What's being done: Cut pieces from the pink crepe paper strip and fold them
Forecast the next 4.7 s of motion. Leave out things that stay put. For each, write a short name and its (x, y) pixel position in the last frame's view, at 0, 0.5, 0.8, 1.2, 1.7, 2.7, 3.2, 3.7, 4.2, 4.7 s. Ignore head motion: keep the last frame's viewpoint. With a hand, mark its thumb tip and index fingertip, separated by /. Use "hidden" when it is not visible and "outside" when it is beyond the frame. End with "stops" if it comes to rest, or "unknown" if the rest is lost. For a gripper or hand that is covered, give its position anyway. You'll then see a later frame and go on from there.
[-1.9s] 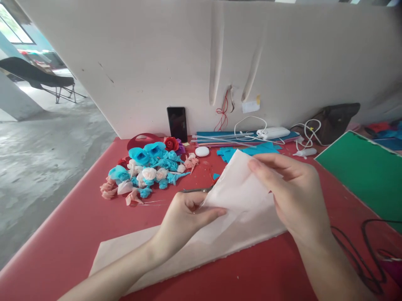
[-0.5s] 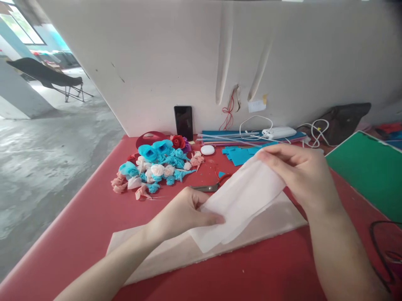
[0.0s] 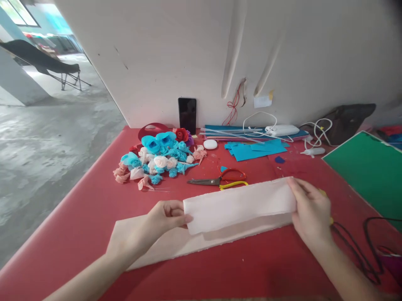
small folded pink crepe paper piece: (240, 207) (236, 212) (236, 212) (236, 212) (238, 212) (216, 222) (212, 210) (225, 196) (226, 158) (233, 188)
left hand: (195, 218)/(187, 221) (193, 213)/(181, 218) (192, 216)/(194, 216) (193, 216)/(190, 197) (194, 215)/(193, 205) (196, 217)/(196, 220) (188, 211)/(183, 229) (211, 185)/(199, 203) (230, 186)/(249, 187) (243, 226)/(245, 220)
right hand: (288, 178)/(287, 179) (280, 195)/(279, 196) (277, 196)/(277, 197) (278, 196)/(279, 197) (283, 197)/(283, 195) (190, 206)/(191, 209) (203, 185)/(202, 186) (221, 169)/(220, 171) (241, 99)/(243, 110) (249, 132)/(249, 139)

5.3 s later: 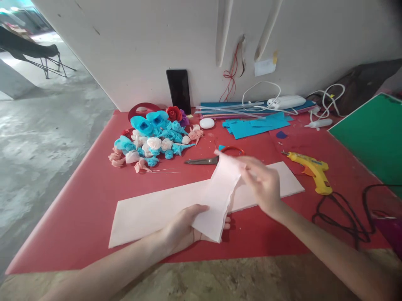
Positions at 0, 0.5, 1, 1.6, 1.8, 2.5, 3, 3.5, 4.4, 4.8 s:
small folded pink crepe paper piece: (219, 196) (213, 213) (212, 213) (213, 213) (212, 209) (218, 183) (220, 187) (220, 190) (221, 197) (218, 192)
left hand: (211, 207)/(227, 213) (207, 210)/(223, 210) (206, 201)/(221, 208) (210, 211)/(216, 217) (210, 209)/(216, 214) (218, 194)/(225, 204) (215, 193)/(223, 205) (218, 196)/(222, 208) (216, 202)/(217, 214) (213, 200)/(216, 210)
right hand: (240, 169)/(231, 165) (226, 232)/(209, 227) (225, 234)/(209, 227) (223, 239)/(210, 228) (226, 242)/(214, 226) (208, 176)/(205, 175) (236, 154)/(225, 153) (235, 155)/(231, 152) (243, 175)/(223, 146) (237, 166)/(227, 177)

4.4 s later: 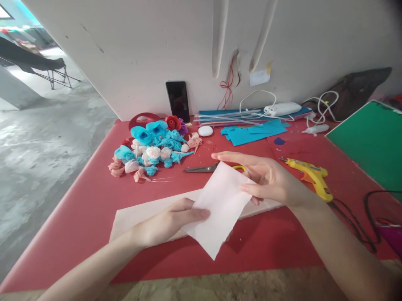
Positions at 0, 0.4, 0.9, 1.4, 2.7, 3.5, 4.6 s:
small folded pink crepe paper piece: (219, 209) (215, 204) (217, 240) (213, 208) (232, 197) (231, 186) (227, 200)
left hand: (213, 214)/(215, 227) (210, 212)/(214, 222) (211, 207)/(208, 220) (200, 191)/(190, 210) (234, 202)/(236, 201) (207, 176)/(216, 171) (197, 187)/(214, 198)
right hand: (240, 186)/(219, 158) (234, 178)/(225, 188) (219, 216)/(218, 232) (227, 182)/(223, 181) (232, 153)/(227, 160) (228, 169)/(224, 168) (239, 176)/(238, 194)

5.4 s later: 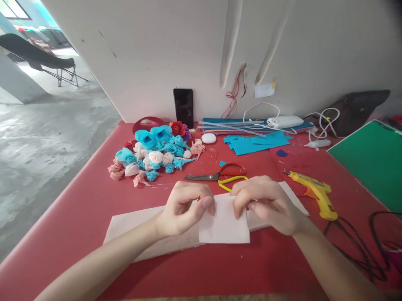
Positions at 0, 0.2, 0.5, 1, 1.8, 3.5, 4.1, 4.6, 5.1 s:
small folded pink crepe paper piece: (224, 219) (226, 226) (228, 233) (230, 206) (231, 203) (238, 144) stops
long pink crepe paper strip: (202, 223) (202, 223) (202, 223) (202, 223) (202, 223) (205, 218) (204, 219) (203, 213) (200, 229)
left hand: (211, 199)/(212, 220) (221, 204)/(216, 225) (226, 207)/(219, 231) (213, 189)/(219, 207) (222, 184)/(222, 195) (190, 243)/(204, 231) (187, 243)/(202, 233) (176, 225)/(189, 226) (168, 207)/(170, 210)
right hand: (244, 204)/(242, 224) (233, 214)/(231, 226) (233, 212)/(243, 231) (233, 176)/(235, 191) (234, 176)/(239, 190) unknown

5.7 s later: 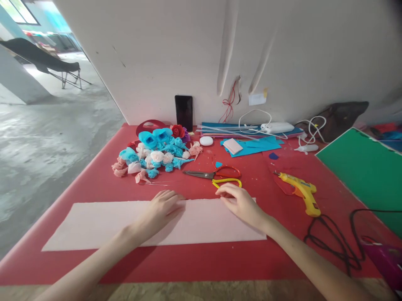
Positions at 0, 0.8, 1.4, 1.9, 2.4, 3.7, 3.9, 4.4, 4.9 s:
long pink crepe paper strip: (160, 222) (158, 222) (132, 224) (136, 225) (140, 223) stops
scissors with red and yellow handles: (213, 176) (221, 167) (274, 194) (274, 212) (266, 217) (260, 219) (261, 219) (265, 221) (258, 223)
left hand: (182, 204)/(184, 204) (180, 202)/(187, 200) (198, 194)/(201, 194) (220, 196)/(218, 198) (223, 206)/(235, 211) (223, 210)/(238, 211) (221, 210)/(237, 211) (220, 208)/(237, 210) (226, 212)/(238, 212)
right hand: (225, 195)/(218, 195) (229, 173)/(222, 165) (283, 203)/(268, 183) (293, 217)/(266, 200) (286, 218)/(256, 206) (268, 213)/(250, 210) (270, 211)/(251, 210) (277, 217)/(258, 214) (269, 219)/(250, 212)

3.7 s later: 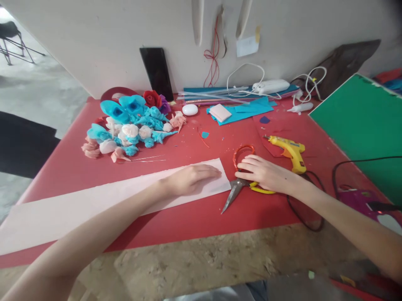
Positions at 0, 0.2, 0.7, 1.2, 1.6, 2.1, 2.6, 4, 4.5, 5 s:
scissors with red and yellow handles: (246, 182) (247, 182) (250, 184) (244, 186) (241, 187) (247, 190) (236, 190) (229, 193) (218, 195) (221, 196)
right hand: (254, 176)/(236, 176) (255, 174)/(238, 176) (262, 178)/(244, 178) (255, 181)/(237, 177) (254, 181)/(236, 181) (257, 184)/(242, 180) (245, 185)/(231, 180) (245, 186)/(222, 177) (232, 189)/(209, 182) (230, 188)/(215, 186)

